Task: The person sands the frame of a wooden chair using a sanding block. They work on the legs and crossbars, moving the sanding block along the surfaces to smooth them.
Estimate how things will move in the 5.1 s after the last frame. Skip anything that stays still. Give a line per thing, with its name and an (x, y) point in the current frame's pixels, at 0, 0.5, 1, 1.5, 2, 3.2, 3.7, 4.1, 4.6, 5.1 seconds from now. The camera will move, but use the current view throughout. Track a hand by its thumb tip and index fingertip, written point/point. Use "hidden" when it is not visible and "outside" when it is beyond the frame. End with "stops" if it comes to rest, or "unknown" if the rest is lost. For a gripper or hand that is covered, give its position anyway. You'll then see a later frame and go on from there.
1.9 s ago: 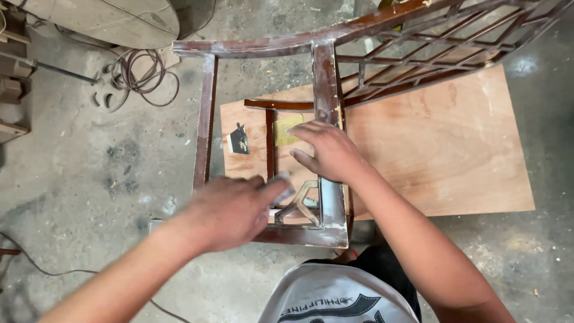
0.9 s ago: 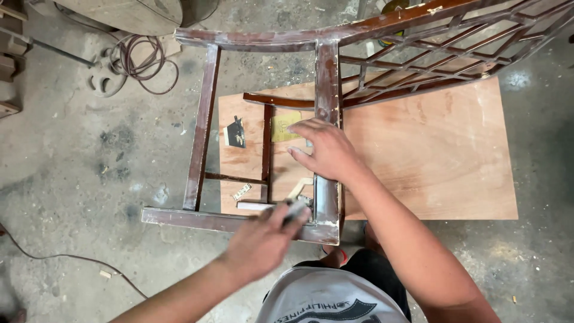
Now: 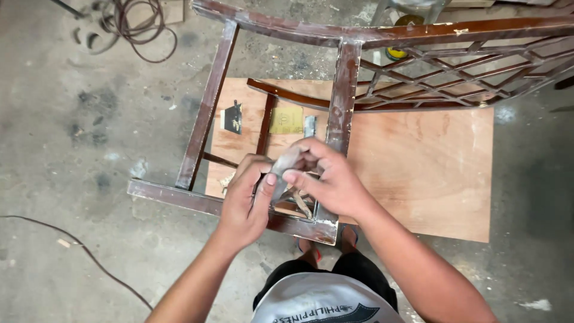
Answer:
grey sanding block: (283, 172) (311, 205) (308, 205) (307, 201) (304, 207) (413, 168) (386, 208) (351, 214) (212, 211) (216, 205)
left hand: (268, 174)/(277, 178) (265, 189)/(265, 175) (265, 187)/(260, 174) (262, 188)/(260, 177) (260, 189)/(260, 178) (321, 264)/(311, 223) (275, 237)/(272, 208) (297, 245)/(279, 215) (242, 215)/(251, 213) (252, 212)/(255, 206)
right hand: (287, 178)/(286, 158) (307, 212)/(304, 202) (306, 217)/(309, 208) (313, 213)/(316, 205) (315, 215)/(316, 208) (405, 181)/(422, 182) (388, 195)/(363, 196) (353, 215)/(342, 206) (292, 144)/(291, 116) (295, 148)/(298, 128)

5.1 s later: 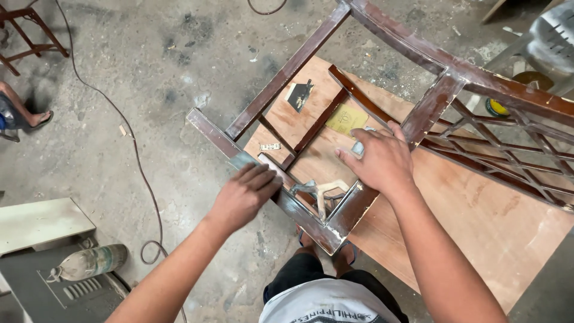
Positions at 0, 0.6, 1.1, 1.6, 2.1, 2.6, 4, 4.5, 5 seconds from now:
grey sanding block: (248, 165) (257, 172) (260, 175) (265, 179) (263, 181) (223, 146) (180, 115) (184, 103) (409, 200)
dark brown wooden chair frame: (414, 133) (415, 129) (416, 128) (417, 128) (417, 129) (417, 128) (409, 125) (404, 123) (398, 139)
left hand: (273, 187)/(279, 184) (280, 197)/(284, 198) (282, 199)/(289, 198) (290, 205)/(294, 206) (290, 206)/(296, 205) (247, 166)/(257, 163) (197, 130)/(217, 133) (181, 115)/(190, 94) (313, 220)/(310, 184)
right hand: (340, 152)/(353, 135) (343, 153)/(353, 136) (343, 154)/(353, 137) (343, 155)/(350, 141) (341, 153)/(349, 142) (344, 154)/(352, 140) (340, 145)/(357, 130) (343, 144)/(352, 125) (415, 223)/(412, 214)

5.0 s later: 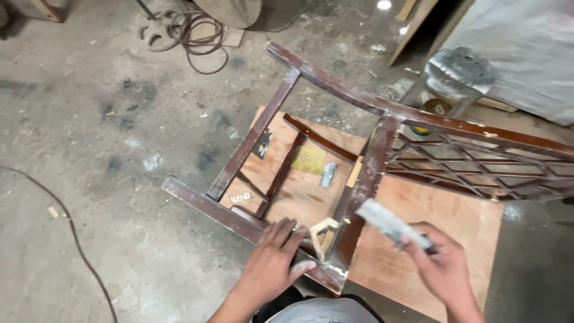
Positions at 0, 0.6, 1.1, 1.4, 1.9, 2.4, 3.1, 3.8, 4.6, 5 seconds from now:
grey sanding block: (393, 225) (405, 249) (371, 258) (352, 273) (340, 264) (346, 278) (331, 274) (327, 263) (329, 263) (331, 266)
dark brown wooden chair frame: (371, 175) (374, 180) (365, 187) (359, 192) (355, 197) (360, 195) (362, 199) (361, 194) (362, 189) (366, 184)
left hand: (316, 265)/(304, 230) (328, 292)/(310, 258) (318, 293)/(314, 238) (307, 288)/(305, 228) (302, 286)/(304, 232) (304, 286)/(306, 228) (309, 290)/(308, 230) (305, 289)/(308, 230) (304, 284)/(308, 228) (305, 283)/(307, 227)
right hand: (403, 244)/(398, 237) (404, 265)/(400, 225) (381, 280)/(367, 240) (369, 297)/(346, 269) (357, 288)/(330, 260) (376, 299)/(337, 273) (355, 290)/(323, 271) (346, 281)/(322, 260) (353, 288)/(324, 260) (353, 291)/(326, 261)

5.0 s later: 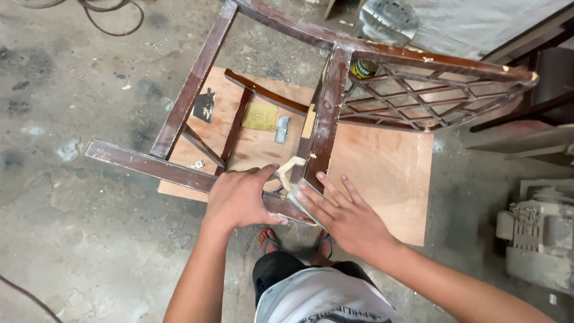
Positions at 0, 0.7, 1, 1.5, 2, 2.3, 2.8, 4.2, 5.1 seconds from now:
grey sanding block: (305, 201) (306, 201) (302, 206) (307, 212) (320, 234) (408, 222) (394, 209) (312, 144) (366, 176)
dark brown wooden chair frame: (327, 113) (327, 112) (325, 114) (326, 115) (324, 114) (329, 114) (334, 111) (322, 101) (318, 108)
left hand: (282, 223)/(274, 170) (281, 223)/(273, 167) (279, 223)/(273, 171) (284, 223)/(273, 167) (282, 223)/(275, 159) (297, 234)/(307, 192) (317, 239)/(308, 194) (242, 208)/(241, 171) (239, 209)/(237, 172)
right hand: (329, 219)/(299, 196) (330, 222)/(299, 198) (324, 222)/(295, 198) (334, 228)/(300, 203) (350, 253)/(313, 223) (409, 233)/(401, 238) (394, 205)/(392, 195) (308, 154)/(317, 145) (356, 184)/(381, 163)

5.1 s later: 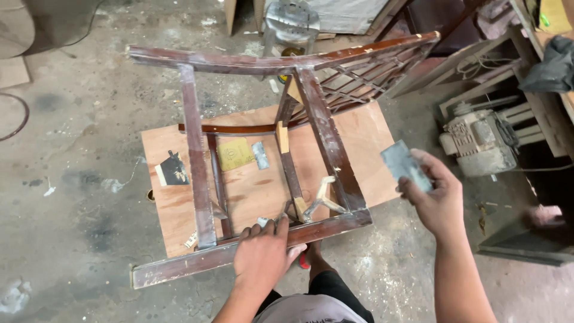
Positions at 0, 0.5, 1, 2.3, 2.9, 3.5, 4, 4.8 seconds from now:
grey sanding block: (406, 169) (391, 208) (368, 228) (370, 228) (381, 222) (369, 228) (378, 217) (381, 200)
dark brown wooden chair frame: (326, 130) (327, 127) (328, 130) (328, 138) (357, 126) (303, 126) (295, 131) (298, 127)
left hand: (303, 249)/(282, 218) (307, 246)/(282, 203) (304, 245)/(280, 208) (304, 248)/(278, 217) (383, 232)/(388, 253) (374, 257)/(365, 213) (389, 234)/(372, 200) (403, 207)/(376, 182)
right hand: (402, 179)/(412, 153) (395, 221)/(399, 218) (352, 251)/(361, 210) (357, 248)/(362, 212) (395, 207)/(394, 205) (338, 73)/(334, 43) (322, 73)/(336, 57) (324, 72)/(337, 57)

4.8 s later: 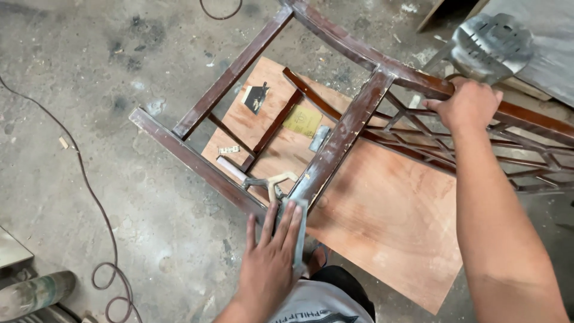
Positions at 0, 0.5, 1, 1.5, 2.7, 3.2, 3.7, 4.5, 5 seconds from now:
grey sanding block: (295, 230) (305, 219) (276, 250) (292, 238) (282, 255) (299, 297) (300, 204) (298, 231) (294, 225)
dark brown wooden chair frame: (346, 133) (342, 133) (344, 135) (344, 136) (348, 132) (328, 138) (328, 138) (324, 137) (319, 138)
left hand: (316, 263)/(300, 209) (307, 253)/(311, 197) (265, 272)/(279, 229) (292, 259)/(296, 217) (279, 290)/(288, 253) (295, 301)/(297, 291) (265, 231)/(252, 174) (259, 229)/(251, 176) (259, 232)/(249, 177)
right hand: (418, 101)/(450, 96) (416, 102)/(444, 89) (417, 102)/(449, 94) (417, 103)/(452, 92) (421, 101)/(454, 76) outside/(285, 279) (330, 231)/(297, 206) (318, 267)/(282, 234) (325, 254)/(277, 225)

